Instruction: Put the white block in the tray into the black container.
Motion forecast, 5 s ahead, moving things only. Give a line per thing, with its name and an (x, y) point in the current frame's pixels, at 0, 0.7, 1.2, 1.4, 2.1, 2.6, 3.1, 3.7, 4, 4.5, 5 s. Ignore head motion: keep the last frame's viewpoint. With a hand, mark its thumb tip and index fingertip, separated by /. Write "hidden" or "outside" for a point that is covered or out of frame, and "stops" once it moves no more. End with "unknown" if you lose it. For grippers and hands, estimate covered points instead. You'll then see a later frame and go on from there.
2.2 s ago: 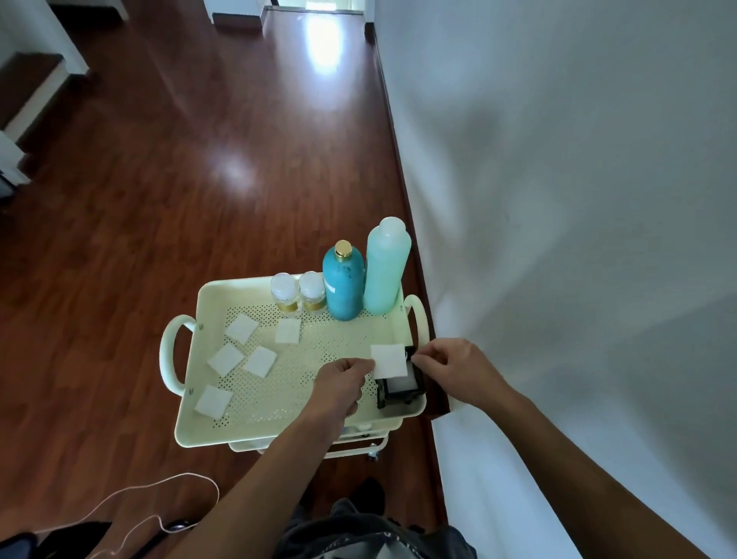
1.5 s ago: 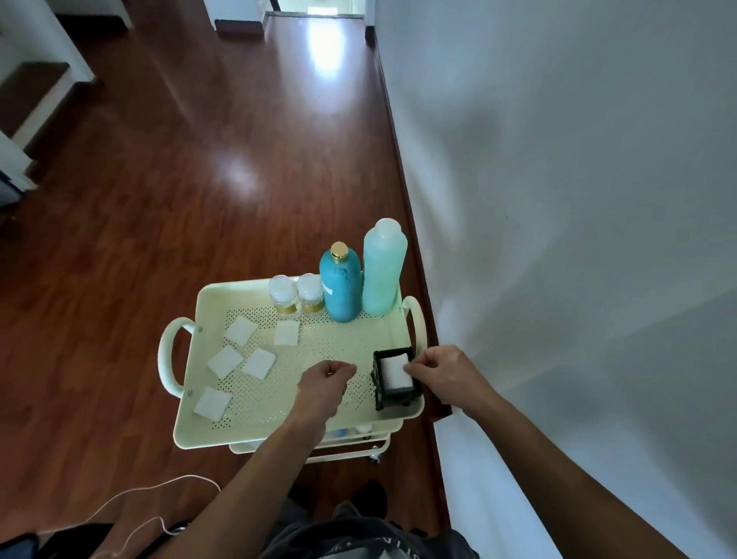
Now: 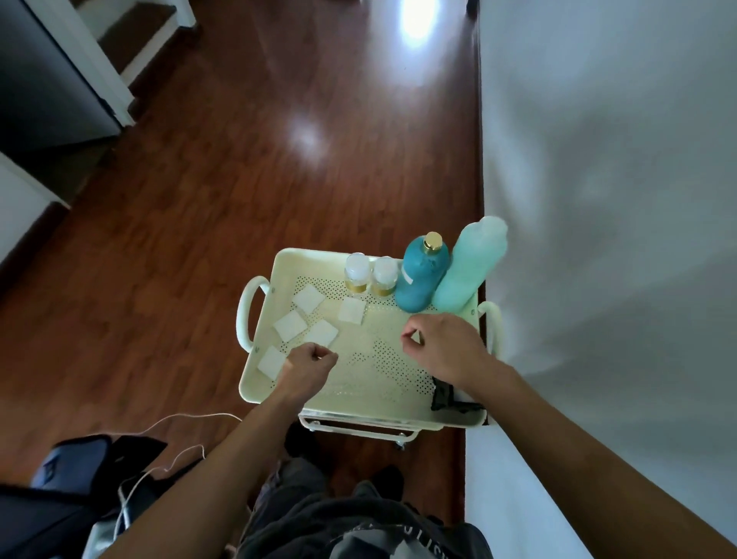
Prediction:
white square pad: (272, 363) hidden hidden hidden (346, 357) (410, 364) (432, 373) (425, 370) (429, 369) (434, 363) (466, 375)
white square pad: (321, 334) (321, 334) (318, 336) (319, 335) (382, 323) (456, 343) (473, 382) (467, 385) (465, 385) (465, 384) hidden
left hand: (336, 352)/(333, 360) (279, 355)/(286, 346) (275, 350)/(281, 348) (275, 352)/(277, 351) (334, 341)/(332, 343) (396, 362)/(394, 367) (418, 379)/(415, 381) (411, 376)/(408, 378) (414, 371)/(410, 377) (420, 364)/(415, 371) (453, 371)/(446, 381)
right hand: (402, 336)/(404, 333) (336, 331)/(343, 326) (325, 327)/(334, 326) (330, 324)/(337, 326) (391, 309)/(397, 315) (478, 335)/(478, 343) (491, 377)/(490, 385) (479, 385)/(484, 383) (460, 381)/(474, 381) (460, 377)/(477, 377) (494, 375)/(502, 379)

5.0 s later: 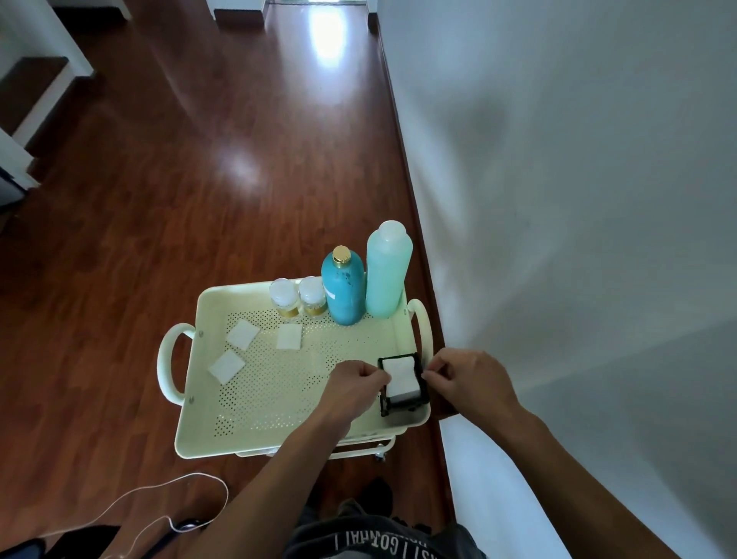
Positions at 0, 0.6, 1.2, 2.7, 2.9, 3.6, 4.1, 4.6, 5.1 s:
white square pad: (226, 367) (226, 367) (226, 367) (234, 374) (236, 374) (294, 362) (333, 390) (340, 388) (342, 385)
white square pad: (289, 337) (289, 337) (289, 337) (288, 338) (287, 339) (348, 328) (408, 370) (399, 383) (393, 384)
left hand: (386, 375)/(380, 386) (394, 384)/(391, 387) (324, 388)/(312, 398) (210, 370)/(219, 361) (212, 361)/(220, 360) (278, 352)/(275, 359) (314, 388)/(313, 398) (321, 386)/(320, 394) (326, 383)/(323, 392)
right hand: (422, 370)/(431, 371) (400, 378)/(399, 361) (361, 367)/(367, 366) (299, 335)/(303, 340) (302, 335)/(303, 341) (366, 328)/(369, 334) (422, 369)/(428, 377) (410, 381)/(421, 376) (394, 382)/(392, 370)

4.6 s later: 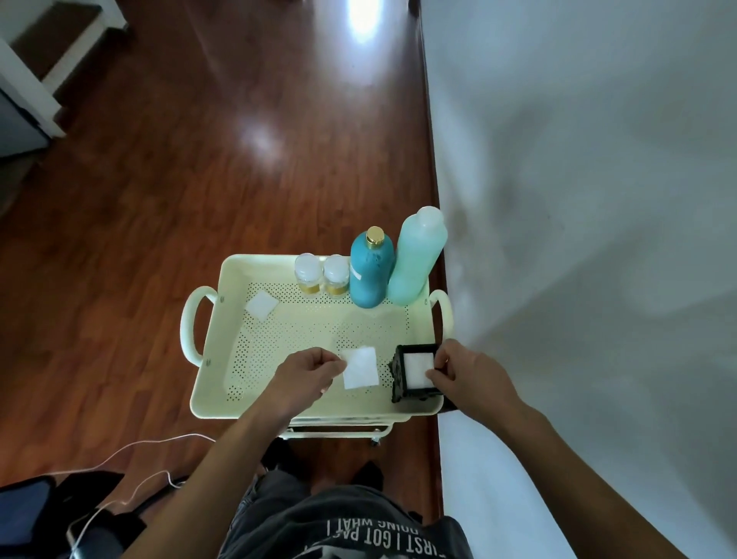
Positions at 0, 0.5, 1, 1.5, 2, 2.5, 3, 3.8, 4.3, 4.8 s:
white square pad: (359, 368) (362, 365) (399, 364) (422, 369) stops
white square pad: (261, 304) (261, 304) (261, 304) (261, 304) (261, 304) (261, 304) (265, 300) (271, 316) (278, 315) (310, 313)
left hand: (342, 363)/(339, 371) (346, 361)/(343, 370) (385, 357)/(378, 367) (409, 361)/(403, 368) (395, 354)/(379, 368) (300, 340)/(297, 348) (255, 305)/(253, 308) (242, 316)/(248, 313) (246, 311)/(252, 312) (282, 311)/(287, 320)
right hand: (430, 369)/(442, 365) (414, 368)/(412, 356) (437, 362)/(435, 350) (441, 372)/(443, 362) (411, 367)/(408, 353) (397, 341)/(393, 334) (318, 329)/(321, 329) (274, 312)/(274, 321) (294, 310)/(290, 318) (318, 308)/(318, 315)

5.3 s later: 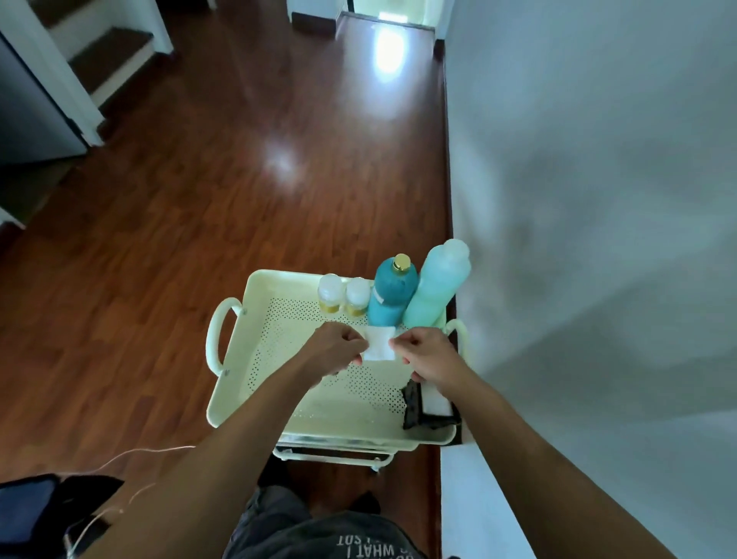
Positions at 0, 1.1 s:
white square pad: (379, 342) (438, 395)
left hand: (361, 344)/(360, 353) (427, 405)/(420, 385)
right hand: (391, 339)/(393, 348) (443, 390)/(455, 399)

